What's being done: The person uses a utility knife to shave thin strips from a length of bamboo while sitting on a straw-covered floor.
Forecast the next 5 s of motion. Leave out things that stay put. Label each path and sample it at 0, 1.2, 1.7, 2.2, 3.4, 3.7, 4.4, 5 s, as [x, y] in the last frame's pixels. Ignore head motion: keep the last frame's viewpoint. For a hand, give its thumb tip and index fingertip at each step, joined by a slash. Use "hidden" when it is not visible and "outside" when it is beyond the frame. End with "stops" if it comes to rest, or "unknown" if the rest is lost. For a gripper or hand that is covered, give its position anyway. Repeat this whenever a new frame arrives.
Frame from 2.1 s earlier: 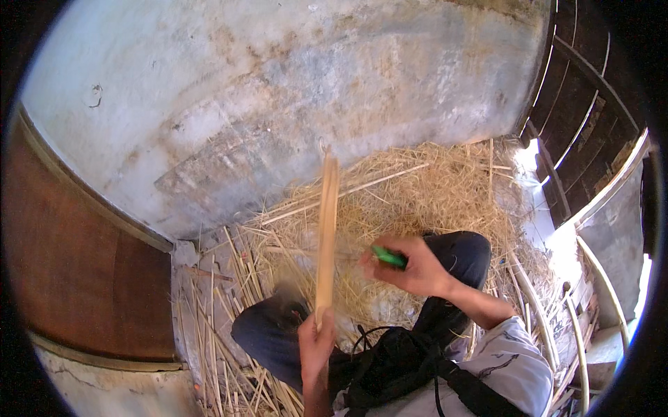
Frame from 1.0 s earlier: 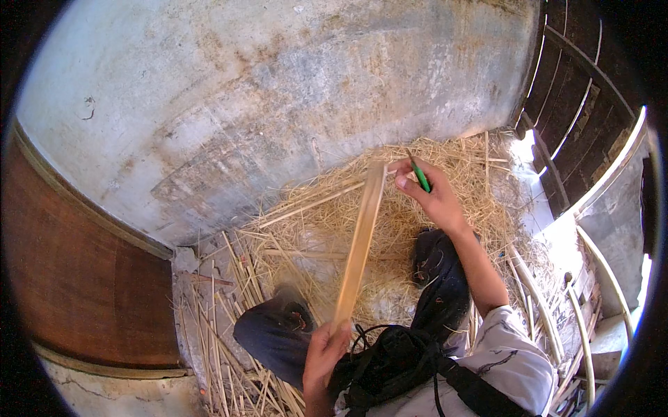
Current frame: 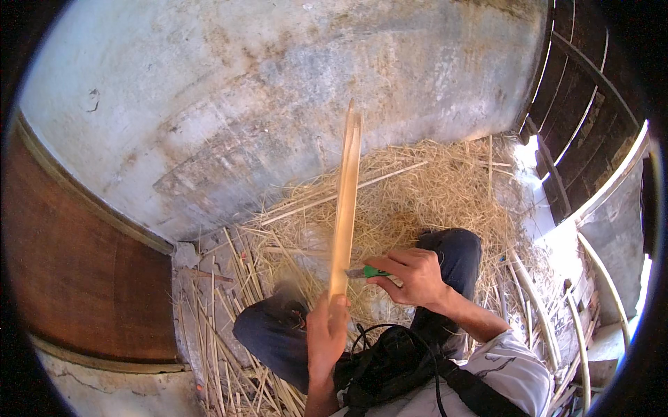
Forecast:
long split bamboo strip: [342, 240] [353, 281] [361, 265] [365, 241] [359, 218] [356, 206] [361, 215] [368, 248]
green utility knife: [376, 272] [401, 191] [418, 171] [400, 224] [369, 281] [370, 277] [383, 247] [433, 152]
left hand: [339, 299]/[344, 302] [346, 337]/[352, 346] [338, 332]/[347, 335] [349, 312]/[351, 313] [337, 310]/[336, 306] [335, 304]/[332, 307] [335, 321]/[332, 328] [337, 347]/[336, 354]
right hand: [373, 282]/[369, 261] [392, 197]/[396, 183] [408, 175]/[407, 172] [375, 233]/[371, 246] [361, 289]/[366, 274] [361, 286]/[366, 269] [375, 257]/[378, 242] [425, 153]/[427, 158]

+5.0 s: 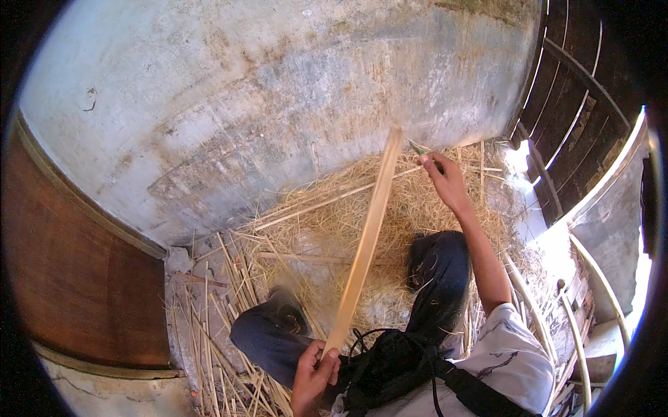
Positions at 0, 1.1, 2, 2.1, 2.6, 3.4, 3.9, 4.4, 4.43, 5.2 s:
long split bamboo strip: [366, 250] [364, 204] [359, 195] [359, 198] [344, 204] [354, 191] [354, 194] [359, 195] [359, 195] [377, 200]
green utility knife: [429, 157] [405, 222] [384, 248] [389, 232] [392, 249] [365, 298] [376, 263] [387, 247] [387, 250] [381, 263]
left hand: [336, 349]/[335, 356] [331, 316]/[331, 320] [343, 318]/[340, 317] [345, 322]/[341, 322] [340, 327]/[344, 337] [344, 323]/[353, 320] [347, 326]/[348, 337] [343, 330]/[347, 334] [343, 330]/[347, 334] [351, 300]/[326, 286]
right hand: [422, 158]/[423, 163] [400, 224]/[395, 220] [376, 257]/[378, 241] [384, 236]/[387, 220] [383, 257]/[384, 242] [360, 308]/[362, 288] [369, 277]/[371, 257] [374, 259]/[376, 240] [372, 263]/[372, 243] [352, 270]/[355, 268]

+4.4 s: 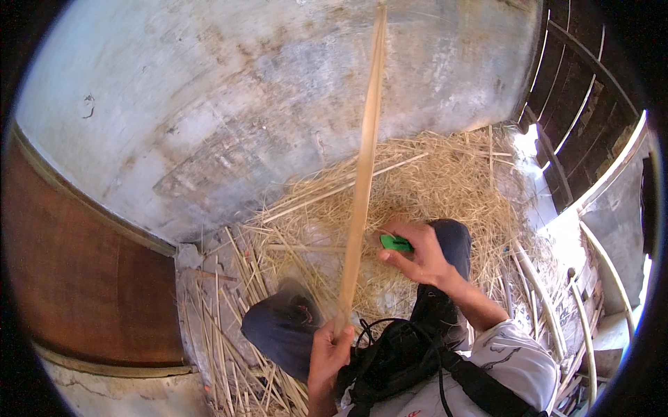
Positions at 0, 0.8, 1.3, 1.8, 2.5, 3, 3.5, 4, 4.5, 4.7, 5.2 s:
long split bamboo strip: [363, 186] [382, 191] [380, 195] [351, 187] [359, 183] [364, 182] [374, 178] [376, 178] [380, 179] [375, 178] [381, 215]
green utility knife: [394, 243] [388, 256] [404, 245] [391, 287] [392, 257] [387, 271] [379, 276] [378, 283] [385, 274] [383, 271] [411, 208]
left hand: [351, 325]/[355, 328] [358, 295]/[332, 281] [353, 292]/[345, 289] [345, 293]/[335, 285] [337, 280]/[338, 274] [340, 282]/[339, 273] [357, 294]/[350, 281] [354, 301]/[360, 294] [356, 306]/[362, 297] [355, 307]/[360, 298] [359, 330]/[361, 322]
right hand: [378, 257]/[378, 236] [358, 264]/[361, 261] [384, 245]/[388, 248] [382, 300]/[379, 279] [361, 269]/[364, 264] [355, 284]/[360, 279] [368, 289]/[370, 267] [370, 297]/[373, 272] [378, 285]/[379, 261] [375, 283]/[377, 258] [400, 215]/[404, 199]

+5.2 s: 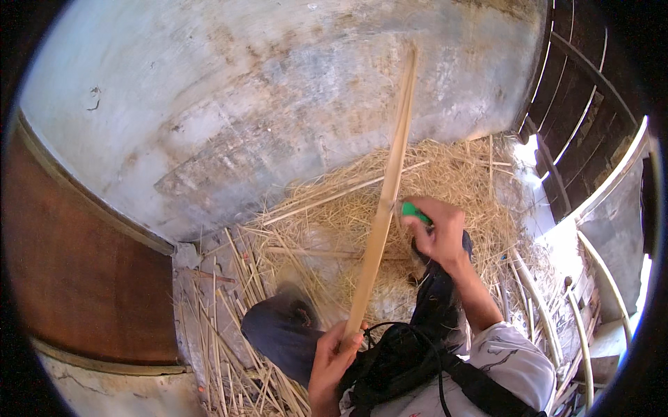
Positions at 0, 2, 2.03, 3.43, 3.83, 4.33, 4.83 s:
long split bamboo strip: [383, 219] [351, 192] [351, 192] [371, 217] [355, 215] [367, 211] [354, 201]
green utility knife: [413, 212] [370, 279] [370, 279] [414, 188] [409, 205] [389, 243] [390, 250]
left hand: [360, 332]/[362, 324] [346, 303]/[335, 300] [347, 304]/[335, 300] [354, 337]/[346, 335] [346, 329]/[342, 330] [348, 315]/[347, 310] [347, 310]/[346, 311]
right hand: [402, 219]/[406, 203] [368, 289]/[372, 272] [368, 289]/[372, 272] [404, 197]/[410, 188] [400, 213]/[395, 210] [362, 257]/[361, 254] [362, 261]/[361, 258]

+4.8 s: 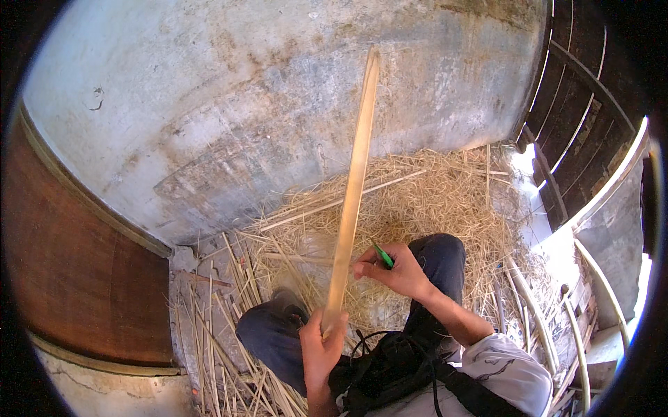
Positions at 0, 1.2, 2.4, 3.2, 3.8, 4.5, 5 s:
long split bamboo strip: [351, 208] [342, 193] [360, 244] [352, 235] [356, 236] [362, 250] [370, 257]
green utility knife: [385, 257] [365, 285] [409, 154] [408, 212] [369, 273] [411, 228] [414, 226]
left hand: [341, 316]/[340, 316] [344, 311]/[341, 314] [344, 360]/[341, 366] [335, 338]/[340, 344] [340, 325]/[333, 314] [340, 327]/[340, 327] [354, 317]/[346, 304]
right hand: [357, 267]/[356, 264] [360, 298]/[359, 275] [398, 154]/[401, 151] [395, 213]/[388, 215] [348, 276]/[350, 278] [385, 228]/[382, 221] [385, 232]/[381, 228]

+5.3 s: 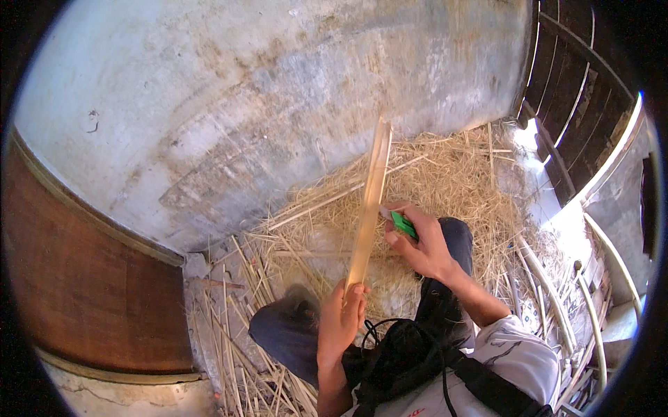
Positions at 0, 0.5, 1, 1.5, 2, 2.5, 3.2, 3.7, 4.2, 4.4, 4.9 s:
long split bamboo strip: [362, 248] [348, 238] [349, 243] [362, 273] [362, 281] [369, 284] [354, 287] [324, 283] [348, 277] [351, 276] [359, 283]
green utility knife: [402, 223] [380, 263] [385, 252] [413, 200] [415, 197] [417, 194] [447, 164] [436, 181] [402, 189] [400, 193] [432, 182]
left hand: [357, 285]/[364, 290] [346, 285]/[354, 292] [348, 291]/[354, 299] [356, 319]/[362, 326] [355, 325]/[363, 335] [360, 329]/[364, 333] [344, 339]/[348, 343] [327, 325]/[334, 332] [343, 322]/[349, 332] [343, 324]/[350, 332] [344, 329]/[354, 342]
right hand: [385, 238]/[387, 217] [379, 274]/[379, 255] [382, 263]/[381, 244] [406, 207]/[408, 194] [406, 206]/[407, 196] [407, 202]/[408, 187] [435, 168]/[439, 161] [420, 188]/[422, 175] [380, 198]/[376, 186] [383, 199]/[382, 192] [409, 198]/[400, 204]

